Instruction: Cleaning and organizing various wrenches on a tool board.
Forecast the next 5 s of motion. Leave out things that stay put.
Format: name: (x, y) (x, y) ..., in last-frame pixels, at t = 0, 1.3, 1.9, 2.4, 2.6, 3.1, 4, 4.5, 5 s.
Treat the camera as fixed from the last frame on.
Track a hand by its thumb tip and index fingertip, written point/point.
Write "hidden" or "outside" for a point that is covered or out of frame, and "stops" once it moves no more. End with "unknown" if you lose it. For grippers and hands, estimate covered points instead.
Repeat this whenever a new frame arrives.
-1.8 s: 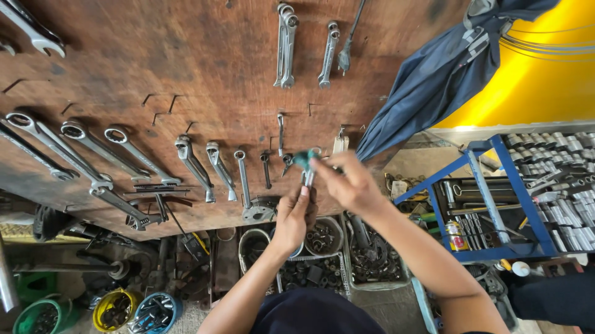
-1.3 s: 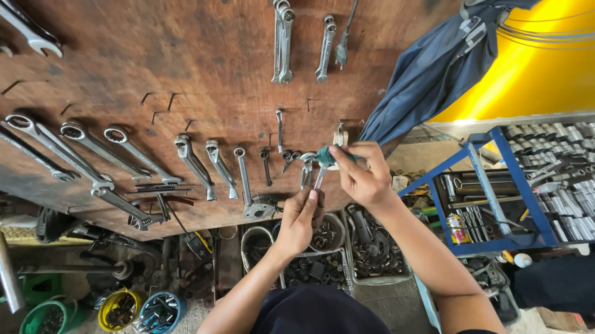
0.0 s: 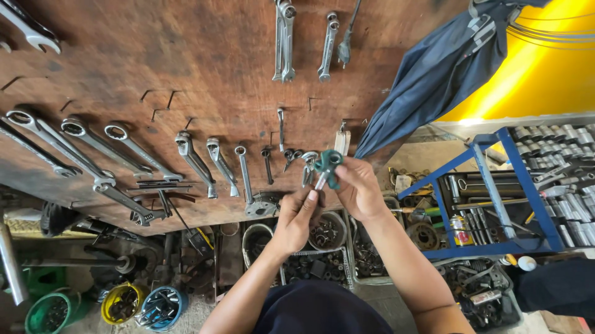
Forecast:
teal cleaning rag: (329, 165) (330, 192) (335, 191) (324, 185) (333, 188) (345, 199) (313, 206) (290, 227) (281, 274)
small silver combination wrench: (323, 179) (354, 177) (344, 178) (330, 171) (329, 175) (345, 178) (324, 194) (298, 214) (289, 262)
left hand: (315, 192)/(322, 206) (340, 205)/(341, 184) (329, 212)/(331, 212) (318, 210)/(320, 209) (320, 212)/(321, 209) (336, 214)/(336, 211) (307, 231)/(307, 232) (285, 255)/(288, 254) (274, 306)/(285, 304)
right hand: (342, 167)/(329, 158) (344, 199)/(342, 193) (347, 179)/(342, 175) (335, 182)/(332, 174) (335, 174)/(339, 171) (362, 194)/(357, 183) (323, 206)/(332, 196) (300, 224)/(306, 215) (294, 269)/(299, 261)

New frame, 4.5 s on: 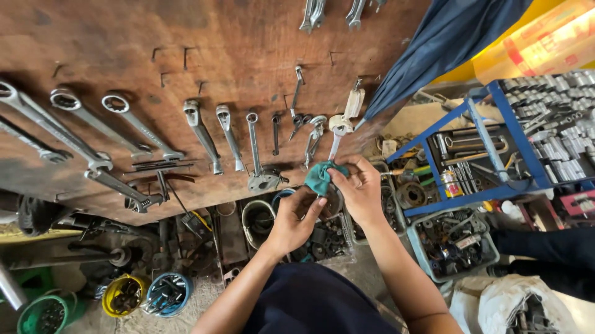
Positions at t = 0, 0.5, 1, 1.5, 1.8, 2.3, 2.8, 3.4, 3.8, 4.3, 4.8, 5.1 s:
teal cleaning rag: (323, 176) (324, 219) (301, 243) (238, 238) (191, 237) (178, 231) (145, 245) (115, 265) (101, 287) (80, 310) (64, 311) (62, 295)
small silver combination wrench: (331, 161) (328, 208) (301, 230) (241, 236) (191, 235) (176, 257) (135, 255) (98, 268) (73, 277) (71, 312) (58, 301) (48, 325)
left hand: (323, 202)/(325, 202) (320, 250)/(329, 247) (298, 273)/(303, 267) (238, 279)/(243, 267) (189, 277)/(199, 270) (174, 294)/(183, 282) (142, 296)/(148, 281) (118, 310)/(120, 292) (103, 312)/(113, 311) (113, 324)/(115, 320) outside/(64, 325) outside
right hand: (333, 171)/(337, 163) (337, 212)/(340, 204) (306, 244)/(308, 226) (242, 239)/(241, 225) (198, 238)/(198, 224) (184, 232)/(184, 219) (149, 246)/(144, 235) (119, 263)/(111, 253) (108, 282)/(102, 273) (83, 303)/(74, 292) (64, 308)/(58, 301) (62, 288)/(55, 279)

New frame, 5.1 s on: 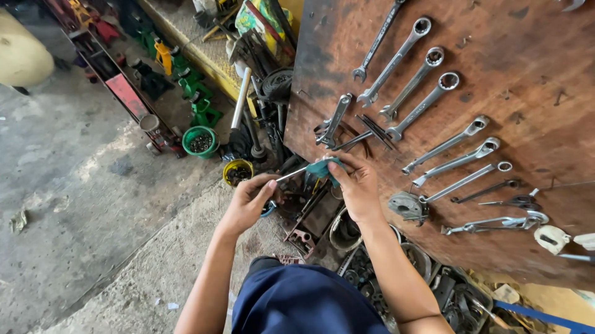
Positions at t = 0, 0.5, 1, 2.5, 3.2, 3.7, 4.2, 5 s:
teal cleaning rag: (323, 168) (314, 167) (304, 171) (304, 179) (316, 157) (323, 145) (305, 178) (459, 231)
small silver combination wrench: (296, 173) (307, 162) (324, 164) (318, 161) (320, 161) (322, 166) (296, 162) (474, 212)
left hand: (274, 184)/(283, 181) (295, 186)/(297, 180) (318, 196)/(318, 190) (307, 193)/(312, 202) (310, 190)/(318, 182) (310, 193)/(318, 186) (280, 153)/(283, 162) (491, 202)/(487, 197)
right hand: (331, 165)/(329, 155) (331, 169)/(319, 159) (316, 163)/(314, 152) (316, 180)/(303, 162) (325, 156)/(342, 146) (338, 139)/(359, 129) (324, 173)/(333, 159) (475, 218)/(466, 212)

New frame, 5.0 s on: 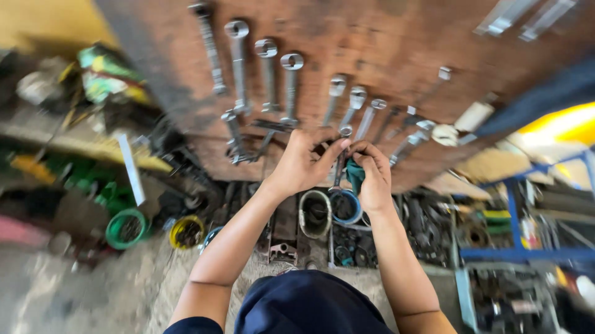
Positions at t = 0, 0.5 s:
teal cleaning rag: (354, 173) (436, 189)
small silver combination wrench: (341, 158) (454, 155)
left hand: (345, 143)/(343, 141) (463, 148)/(454, 147)
right hand: (358, 156)/(349, 155) (435, 170)/(426, 168)

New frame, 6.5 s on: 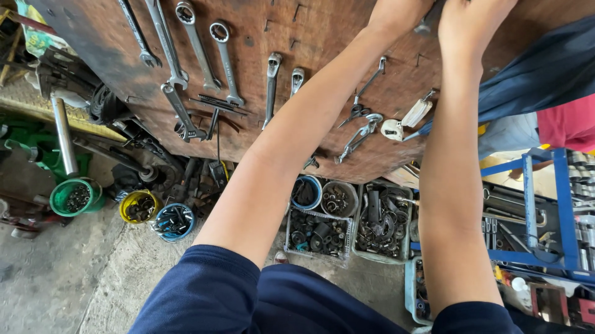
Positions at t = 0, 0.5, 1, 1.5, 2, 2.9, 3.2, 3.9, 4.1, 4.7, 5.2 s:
small silver combination wrench: hidden hidden hidden (280, 103) (231, 199) (219, 223) (220, 220) (195, 239) (196, 238) (201, 242) (207, 242)
bunch of silver wrenches: hidden hidden (439, 54) (341, 103) (241, 167) (233, 206) (230, 212) (214, 226) (216, 228) (225, 232) (232, 231)

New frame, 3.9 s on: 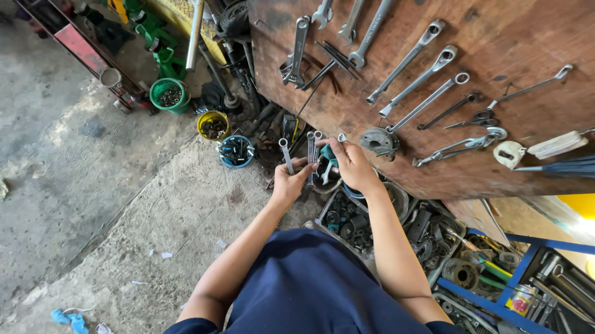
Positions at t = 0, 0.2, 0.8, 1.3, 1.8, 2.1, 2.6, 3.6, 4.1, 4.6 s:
teal cleaning rag: (328, 158) (325, 161) (331, 158) (325, 159) (335, 162) (362, 163) (497, 141) outside outside outside
small silver combination wrench: (287, 158) (289, 157) (291, 163) (296, 165) (308, 163) (338, 162) (442, 132) outside outside outside
bunch of silver wrenches: (313, 153) (315, 155) (318, 164) (323, 166) (332, 166) (363, 160) (477, 144) outside outside outside
left hand: (315, 166)/(315, 162) (315, 165)/(317, 161) (313, 176)/(311, 171) (318, 176)/(319, 172) (324, 170)/(328, 166) (355, 178)/(355, 163) (461, 156)/(462, 152) outside outside outside
right hand: (327, 143)/(318, 148) (325, 146)/(313, 147) (316, 154)/(325, 150) (324, 149)/(322, 152) (335, 154)/(334, 154) (358, 152)/(361, 151) (488, 120)/(493, 127) outside outside outside

